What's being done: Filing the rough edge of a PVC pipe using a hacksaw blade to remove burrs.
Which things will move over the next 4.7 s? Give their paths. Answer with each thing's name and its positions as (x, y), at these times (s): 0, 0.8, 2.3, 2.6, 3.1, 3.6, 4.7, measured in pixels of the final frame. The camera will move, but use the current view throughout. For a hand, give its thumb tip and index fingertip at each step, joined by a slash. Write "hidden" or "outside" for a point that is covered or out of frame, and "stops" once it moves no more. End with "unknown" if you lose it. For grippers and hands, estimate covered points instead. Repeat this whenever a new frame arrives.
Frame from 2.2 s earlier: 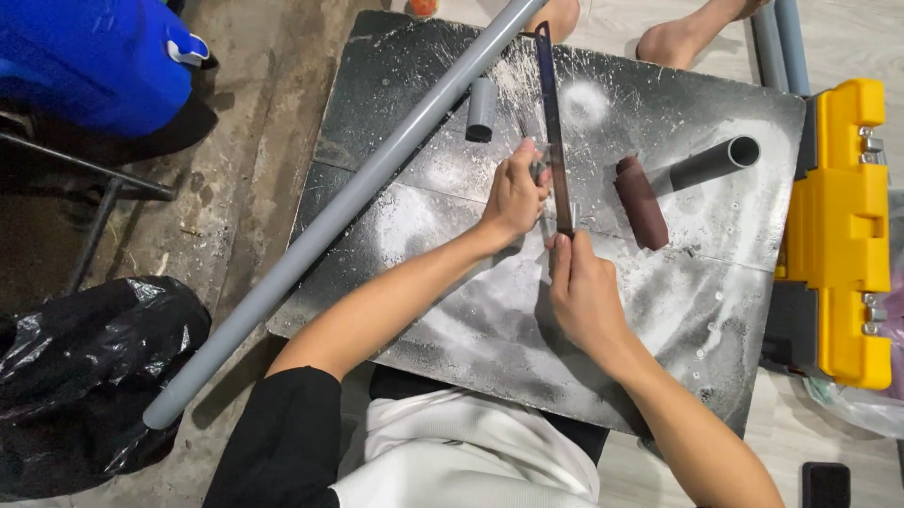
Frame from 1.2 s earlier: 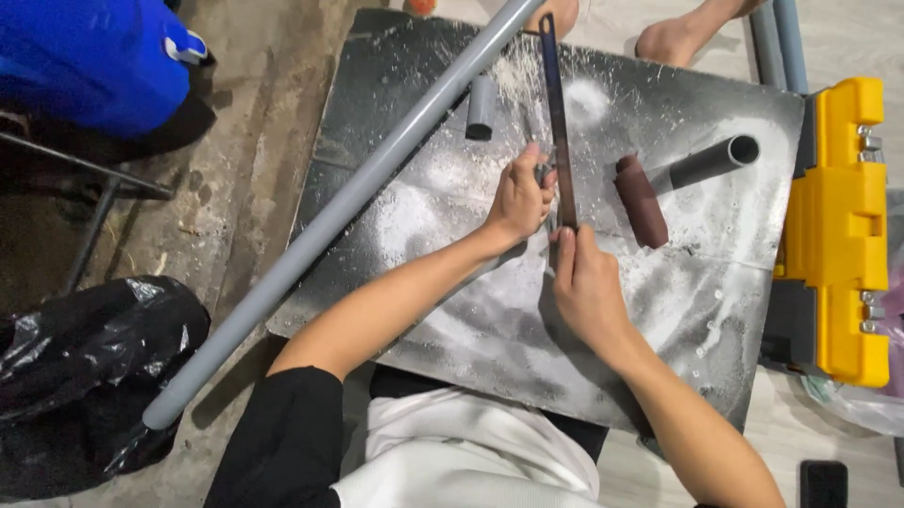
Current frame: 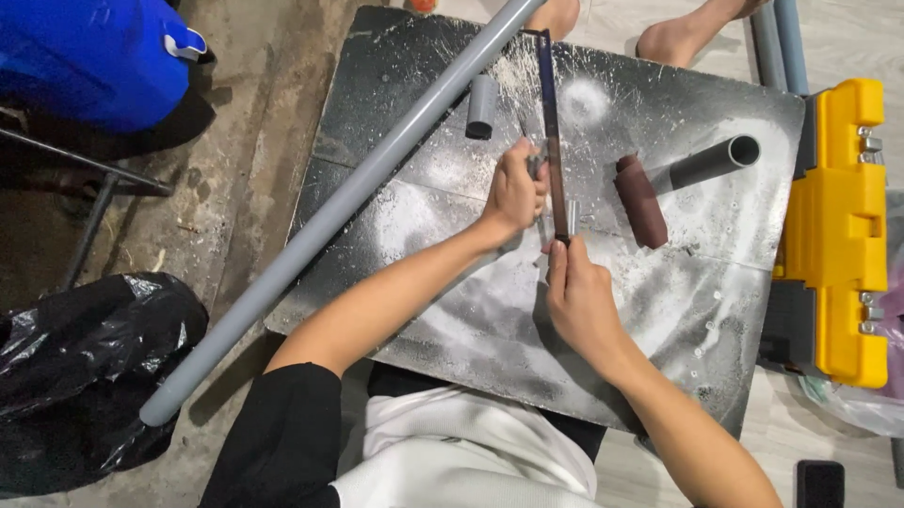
hacksaw blade: (552, 138) (557, 134) (574, 120) (676, 97) (570, 117) (551, 122) (528, 173)
small gray PVC pipe piece: (535, 167) (540, 173) (556, 186) (566, 203) (537, 177) (535, 178) (507, 163)
left hand: (522, 137)/(544, 178) (528, 142)/(546, 185) (555, 174)/(550, 212) (560, 181)/(561, 224) (522, 150)/(539, 193) (522, 151)/(540, 192) (491, 134)/(514, 167)
right hand: (557, 244)/(547, 261) (561, 240)/(549, 254) (567, 227)/(553, 241) (635, 195)/(609, 199) (574, 230)/(553, 238) (559, 235)/(543, 247) (559, 270)/(556, 281)

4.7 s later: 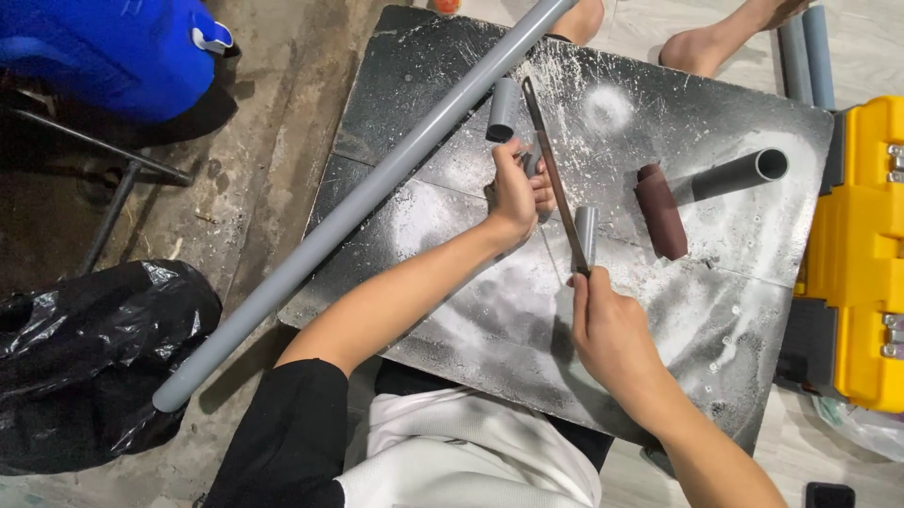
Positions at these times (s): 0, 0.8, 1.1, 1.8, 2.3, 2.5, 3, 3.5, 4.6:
hacksaw blade: (552, 176) (558, 173) (556, 176) (571, 146) (555, 169) (561, 166) (569, 151) (581, 141) (579, 137)
small gray PVC pipe piece: (530, 165) (537, 156) (535, 154) (557, 173) (532, 154) (539, 161) (553, 165) (565, 199) (554, 193)
left hand: (515, 136)/(537, 169) (525, 134)/(543, 166) (521, 129)/(540, 163) (555, 153)/(561, 191) (520, 130)/(542, 165) (530, 135)/(544, 177) (542, 142)/(559, 183) (573, 183)/(566, 225) (542, 167)/(557, 209)
right hand: (580, 275)/(576, 286) (577, 278)/(580, 298) (576, 279)/(580, 301) (582, 254)/(582, 278) (567, 270)/(567, 290) (574, 267)/(573, 287) (577, 258)/(574, 279) (577, 248)/(575, 275) (582, 247)/(568, 258)

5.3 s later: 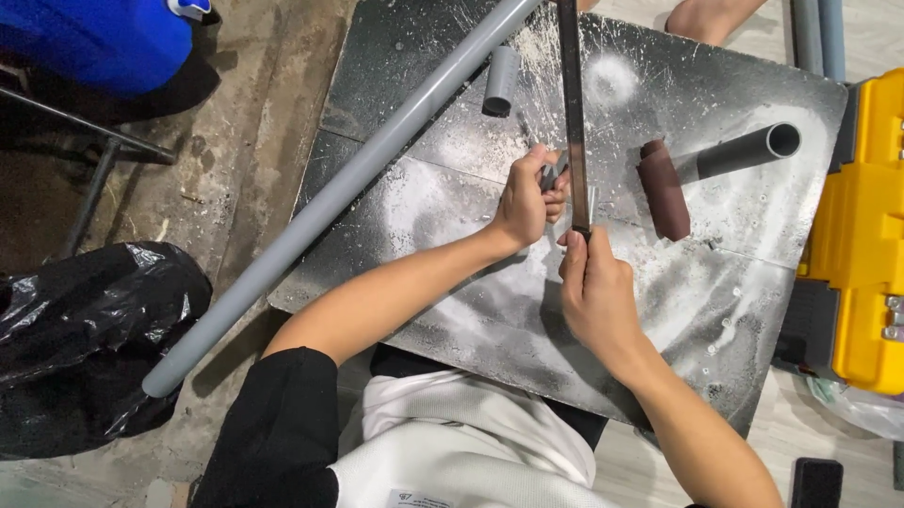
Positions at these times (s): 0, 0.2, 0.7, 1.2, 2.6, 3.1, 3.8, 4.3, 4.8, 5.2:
hacksaw blade: (573, 116) (572, 113) (571, 111) (570, 114) (546, 140) (547, 137) (551, 144) (558, 142) (575, 128) (583, 127)
small gray PVC pipe piece: (554, 171) (554, 172) (553, 176) (544, 161) (525, 138) (526, 136) (529, 137) (535, 130) (555, 141) (563, 163)
left hand: (541, 143)/(557, 187) (541, 143)/(557, 187) (540, 142)/(563, 186) (528, 130)/(553, 171) (504, 107)/(535, 149) (503, 103)/(538, 147) (502, 103)/(539, 147) (528, 101)/(543, 146) (549, 110)/(558, 157) (560, 133)/(569, 178)
right hand: (577, 234)/(561, 247) (578, 236)/(563, 249) (576, 231)/(558, 246) (580, 240)/(567, 256) (570, 253)/(560, 265) (570, 250)/(560, 262) (566, 255)/(564, 268) (569, 255)/(565, 270) (577, 248)/(572, 264) (581, 245)/(574, 263)

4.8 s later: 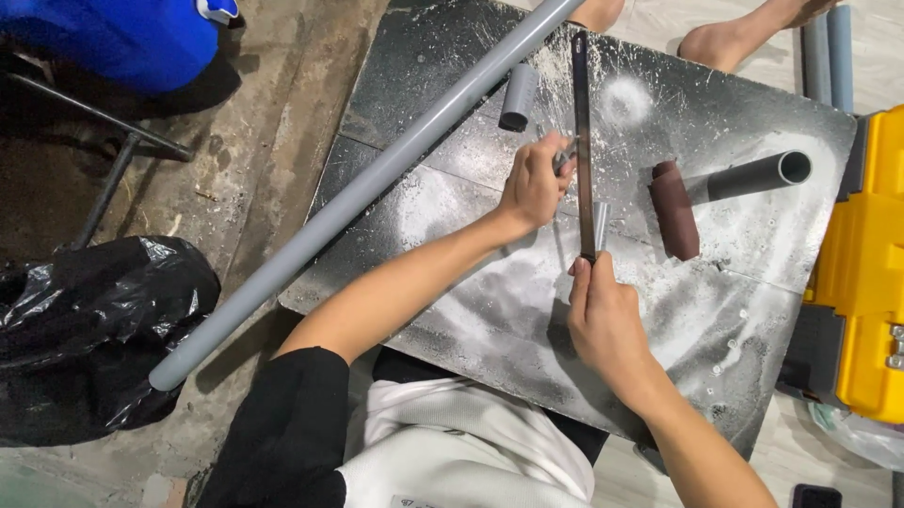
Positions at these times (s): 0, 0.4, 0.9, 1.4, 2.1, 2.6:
hacksaw blade: (583, 147) (591, 146) (615, 134) (640, 130) (597, 128) (576, 140)
small gray PVC pipe piece: (564, 158) (570, 180) (591, 208) (576, 197) (555, 182) (556, 176)
left hand: (559, 129)/(566, 174) (568, 151)/(575, 194) (582, 190)/(576, 233) (599, 220)/(586, 249) (547, 153)/(562, 195) (541, 149)/(562, 192)
right hand: (582, 262)/(576, 278) (586, 259)/(578, 277) (597, 250)/(584, 269) (601, 243)/(587, 257) (594, 246)/(577, 260) (582, 251)/(567, 268)

